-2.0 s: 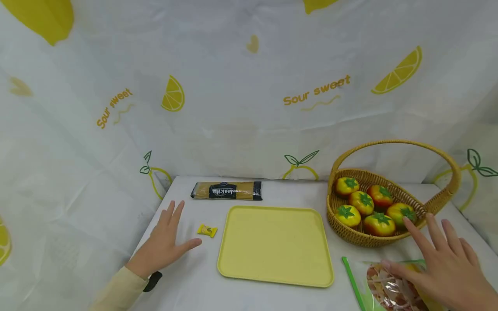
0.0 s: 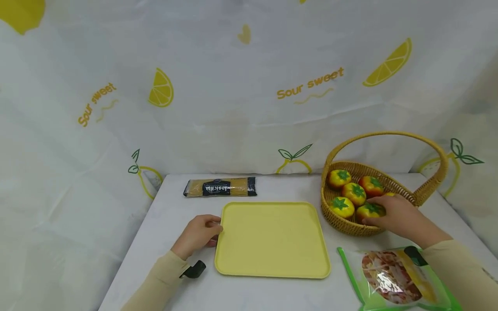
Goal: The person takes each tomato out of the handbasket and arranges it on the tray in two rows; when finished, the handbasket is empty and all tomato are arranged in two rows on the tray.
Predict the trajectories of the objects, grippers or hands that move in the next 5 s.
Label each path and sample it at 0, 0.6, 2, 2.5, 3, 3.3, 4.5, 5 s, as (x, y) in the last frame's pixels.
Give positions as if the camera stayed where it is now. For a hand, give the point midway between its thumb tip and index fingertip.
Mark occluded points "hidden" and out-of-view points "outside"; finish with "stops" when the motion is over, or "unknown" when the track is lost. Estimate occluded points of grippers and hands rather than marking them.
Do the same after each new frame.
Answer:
yellow-red tomato: (370, 213) (373, 207) (251, 213) (244, 216) (242, 217) stops
right hand: (373, 213) (374, 206) (253, 212) (244, 215) (243, 217) (243, 216) (278, 213) (371, 203)

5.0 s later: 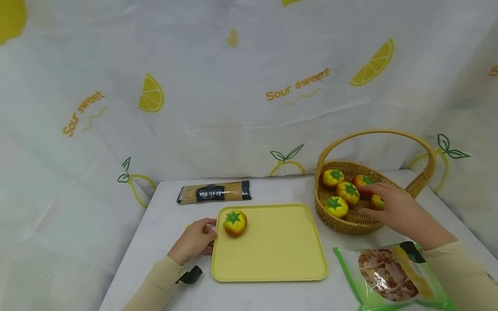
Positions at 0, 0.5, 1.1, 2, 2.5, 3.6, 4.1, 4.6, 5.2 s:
yellow-green and red tomato: (379, 202) (382, 202) (380, 202) (365, 196) (323, 200) (268, 219) stops
right hand: (365, 201) (384, 201) (385, 201) (369, 196) (324, 199) (270, 216) (267, 218) stops

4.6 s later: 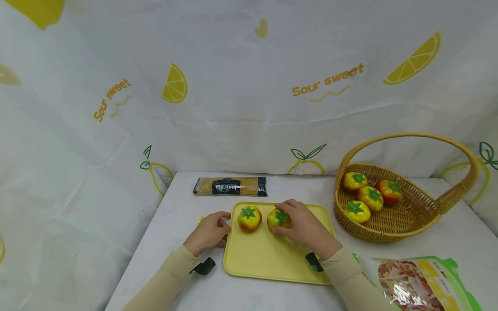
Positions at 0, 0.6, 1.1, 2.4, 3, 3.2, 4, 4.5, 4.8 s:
mostly yellow tomato: (357, 212) (357, 212) (357, 212) (357, 212) (357, 211) (357, 210) (358, 205) (349, 197) (323, 206)
right hand: (281, 218) (281, 217) (281, 217) (341, 210) (365, 211) (362, 211) (361, 206) (351, 198) (328, 205)

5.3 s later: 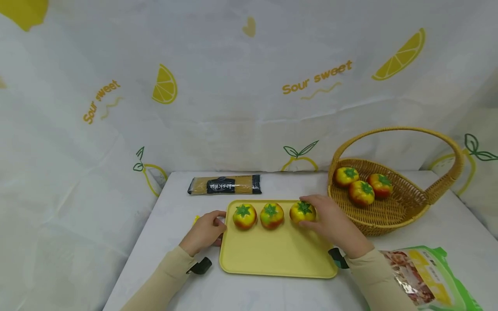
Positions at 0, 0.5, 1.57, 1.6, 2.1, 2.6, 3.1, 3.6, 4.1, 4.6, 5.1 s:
right hand: (306, 212) (306, 215) (305, 215) (305, 215) (305, 214) (306, 211) (366, 190) (387, 186) stops

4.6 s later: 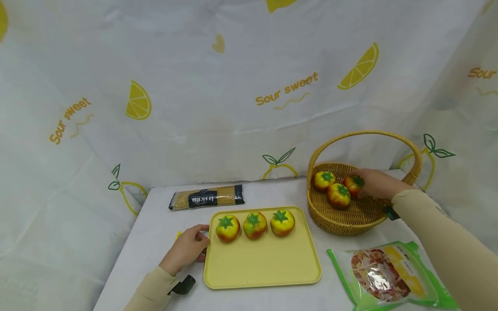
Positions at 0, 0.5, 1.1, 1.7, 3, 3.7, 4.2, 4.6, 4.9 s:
mostly red tomato: (354, 185) (353, 185) (357, 185) (335, 198) (230, 258) stops
right hand: (360, 185) (359, 187) (363, 185) (337, 198) (230, 261) (228, 262) (228, 260) (228, 257) (247, 241)

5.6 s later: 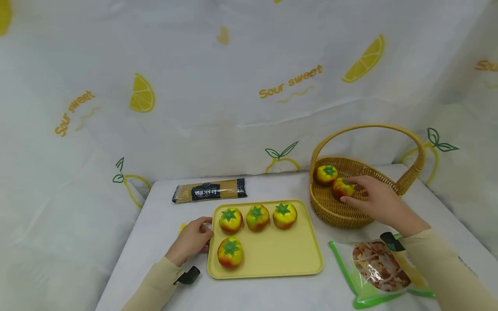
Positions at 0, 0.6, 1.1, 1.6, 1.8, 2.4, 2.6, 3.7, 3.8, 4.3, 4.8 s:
yellow-red tomato: (343, 188) (343, 188) (343, 188) (344, 188) (345, 188) (338, 189) (326, 193) (267, 235) (266, 236) (263, 244) (263, 246)
right hand: (349, 191) (352, 184) (351, 184) (351, 184) (352, 185) (343, 188) (332, 191) (269, 235) (268, 237) (265, 244) (264, 246)

